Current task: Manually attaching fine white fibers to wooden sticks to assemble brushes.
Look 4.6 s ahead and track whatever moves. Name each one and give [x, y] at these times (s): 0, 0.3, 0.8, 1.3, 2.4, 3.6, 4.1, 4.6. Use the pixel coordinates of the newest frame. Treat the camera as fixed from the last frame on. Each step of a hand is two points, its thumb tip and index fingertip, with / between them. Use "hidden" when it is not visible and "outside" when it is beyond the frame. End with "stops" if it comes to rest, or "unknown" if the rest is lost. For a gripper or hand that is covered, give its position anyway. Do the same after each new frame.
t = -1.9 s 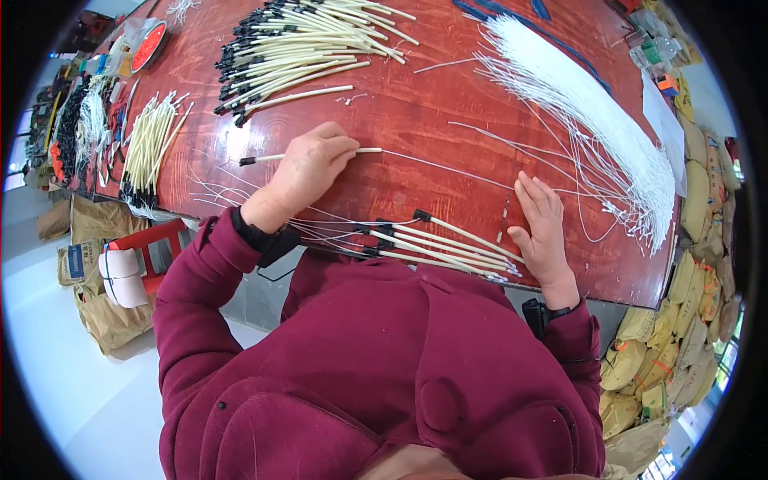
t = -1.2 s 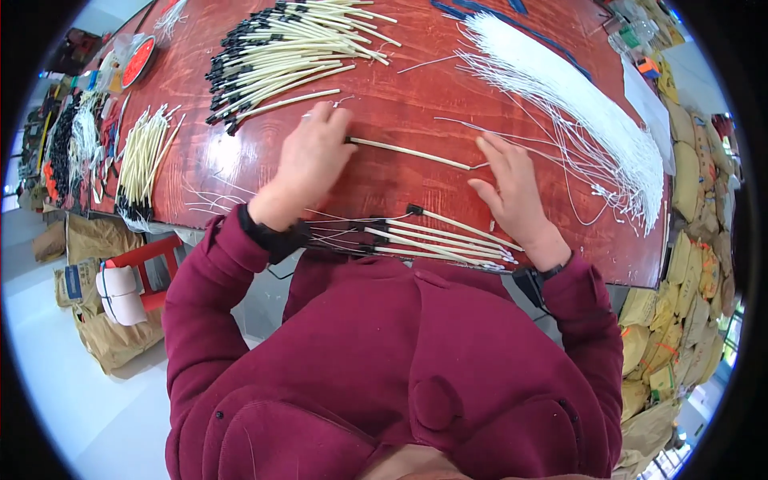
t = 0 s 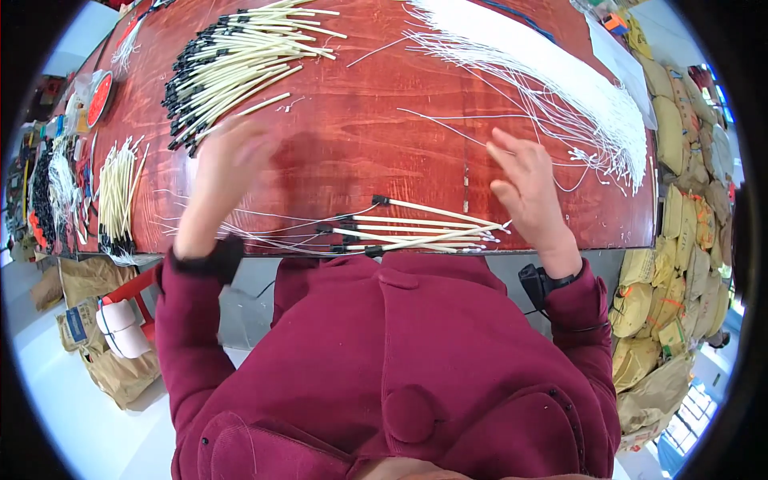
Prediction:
cream stick with black tip: [240, 115] [240, 115] [240, 115] [239, 130] [240, 177] [370, 162] [428, 230] [428, 230]
thin white fiber strand: [482, 144] [478, 148] [411, 148] [405, 161] [405, 150] [492, 166] [283, 239] hidden
thin white fiber strand: [504, 116] [504, 116] [504, 116] [504, 116] [504, 116] [504, 116] [504, 116] [470, 123]
left hand: [272, 148]/[264, 134] [400, 119]/[396, 107] [279, 162]/[274, 152] [244, 127]/[242, 121] [251, 175]/[249, 171] [305, 176]/[302, 159] [216, 173]/[204, 160] [398, 123]/[402, 116]
right hand: [484, 190]/[488, 152] [476, 188]/[488, 150] [455, 191]/[464, 144] [456, 201]/[466, 157] [451, 190]/[462, 145] [416, 168]/[417, 164] [470, 204]/[467, 182] [475, 148]/[482, 111]

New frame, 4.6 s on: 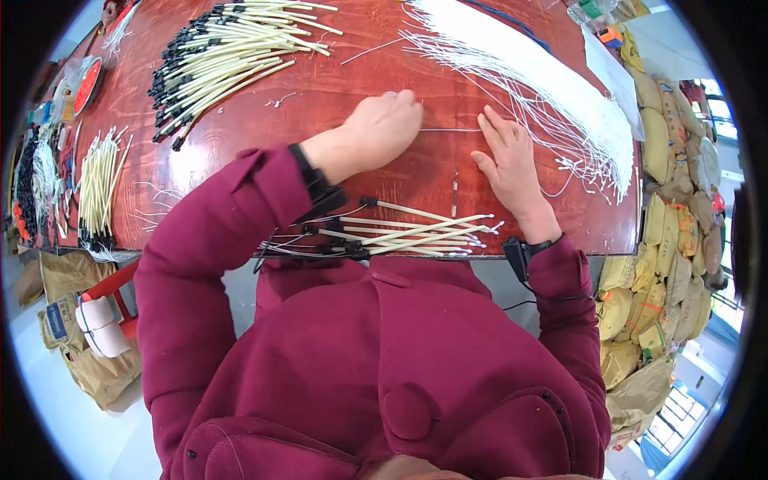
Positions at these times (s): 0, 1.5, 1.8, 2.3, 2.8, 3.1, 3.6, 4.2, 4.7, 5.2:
cream stick with black tip: [230, 92] [238, 98] [215, 150] [223, 172] [224, 168] [226, 169] [290, 142] [345, 131] [372, 168] [416, 229]
thin white fiber strand: [470, 130] [396, 157] [402, 149] [392, 148] [394, 143] [395, 144] [398, 150] [480, 146] [317, 169] [277, 227]
left hand: [400, 125]/[404, 118] [225, 102]/[227, 92] [204, 156]/[205, 144] [215, 176]/[218, 171] [219, 172]/[222, 167] [221, 172]/[223, 166] [282, 157]/[281, 155] [272, 144]/[268, 131] [294, 164]/[295, 145] [230, 157]/[224, 146]
right hand: [475, 154]/[485, 118] [454, 206]/[458, 155] [454, 194]/[458, 144] [445, 197]/[453, 147] [444, 192]/[456, 142] [444, 190]/[456, 142] [423, 208]/[432, 146] [397, 165]/[394, 113] [423, 175]/[427, 169] [479, 164]/[481, 131]

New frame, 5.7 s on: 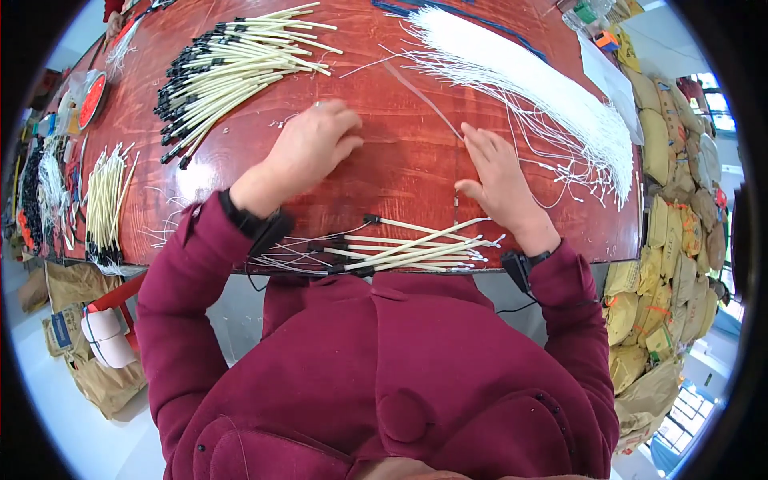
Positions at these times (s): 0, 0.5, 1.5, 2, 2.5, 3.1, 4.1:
cream stick with black tip: hidden hidden [186, 136] [171, 175] [191, 212] [197, 207] [317, 169]
thin white fiber strand: [442, 116] [432, 153] [388, 165] [381, 164] [386, 161] hidden [428, 187]
left hand: [355, 145]/[353, 131] [359, 123]/[356, 117] [205, 98]/[206, 88] [220, 165]/[228, 151] [232, 194]/[234, 183] [241, 187]/[243, 176] [287, 169]/[282, 160]
right hand: [452, 187]/[468, 134] [457, 212]/[461, 157] [454, 222]/[462, 159] [459, 215]/[464, 160] [454, 208]/[460, 153] unknown

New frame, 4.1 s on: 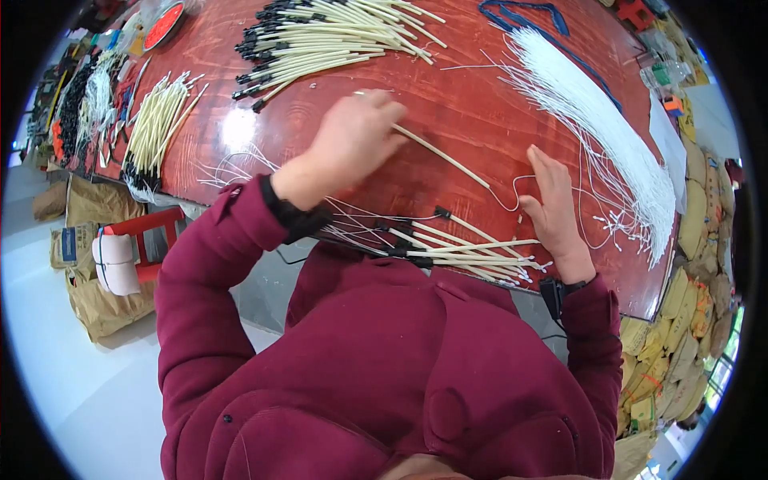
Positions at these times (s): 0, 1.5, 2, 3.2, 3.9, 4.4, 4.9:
cream stick with black tip: [426, 144] [432, 153] [441, 157] [457, 161] [545, 176] [519, 238] [519, 238]
thin white fiber strand: [516, 192] [515, 156] [524, 150] [570, 173] [421, 133] [313, 197] hidden
left hand: [396, 135]/[395, 125] [445, 160]/[448, 154] [446, 160]/[452, 157] [419, 152]/[419, 131] [294, 99]/[292, 108] [234, 137]/[226, 131] [488, 150]/[488, 137]
right hand: [515, 199]/[528, 149] [504, 201]/[513, 167] [510, 186]/[510, 182] [505, 188]/[507, 183] [572, 202]/[572, 197] [555, 225]/[560, 198] [561, 189]/[584, 176]

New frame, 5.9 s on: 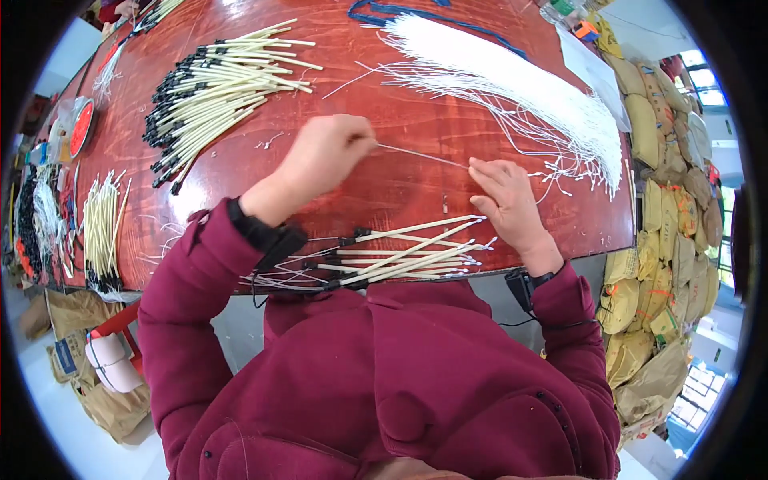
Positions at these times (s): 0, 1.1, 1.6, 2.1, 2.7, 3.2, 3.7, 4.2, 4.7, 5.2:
cream stick with black tip: hidden [183, 157] [185, 200] [198, 240] [203, 240] [217, 215] [249, 192] [248, 190] [256, 185] [260, 184]
thin white fiber strand: [450, 162] [372, 176] [373, 175] [369, 172] [369, 172] [353, 137] [357, 130] [361, 130] [369, 142] [376, 161]
left hand: [371, 142]/[365, 142] [207, 142]/[202, 132] [215, 184]/[216, 173] [222, 226]/[224, 215] [227, 227]/[229, 216] [244, 200]/[247, 190] [280, 170]/[289, 156] [278, 162]/[301, 141] [284, 160]/[306, 137] [289, 162]/[316, 134]
right hand: [475, 197]/[474, 170] [458, 190]/[451, 170] [460, 187]/[452, 169] [458, 184]/[450, 167] [458, 186]/[451, 168] [453, 192]/[443, 174] [442, 202]/[431, 186] stops

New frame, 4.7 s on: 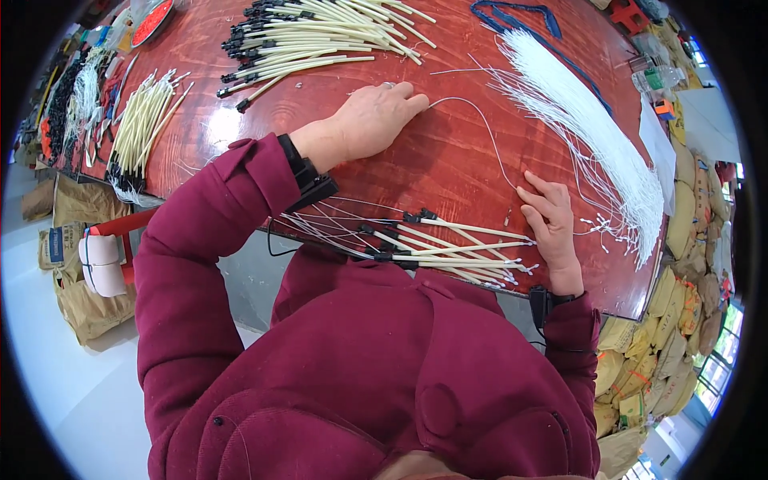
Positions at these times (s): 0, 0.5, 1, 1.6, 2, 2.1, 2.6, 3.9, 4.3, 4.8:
cream stick with black tip: [354, 124] [359, 124] [351, 123] [338, 129] [413, 125] [416, 126] [425, 127] [488, 197] [494, 221] [482, 223]
thin white fiber strand: [490, 130] [488, 148] [490, 157] [479, 149] [490, 161] [495, 161] [503, 165] [346, 168] hidden hidden
left hand: [398, 111]/[426, 100] [402, 115]/[437, 101] [402, 125]/[448, 116] [387, 127]/[392, 119] [462, 150]/[461, 141] [468, 152]/[468, 143] [348, 114]/[339, 107] [442, 204]/[446, 181] [439, 220]/[448, 200] [518, 144]/[528, 136]
right hand: [525, 208]/[522, 190] [523, 209]/[520, 188] [524, 206]/[520, 182] [523, 193]/[517, 167] [511, 198]/[508, 166] [509, 195]/[510, 160] [511, 178]/[517, 142] [547, 187]/[558, 167] [562, 157]/[576, 144] [537, 193]/[537, 177]

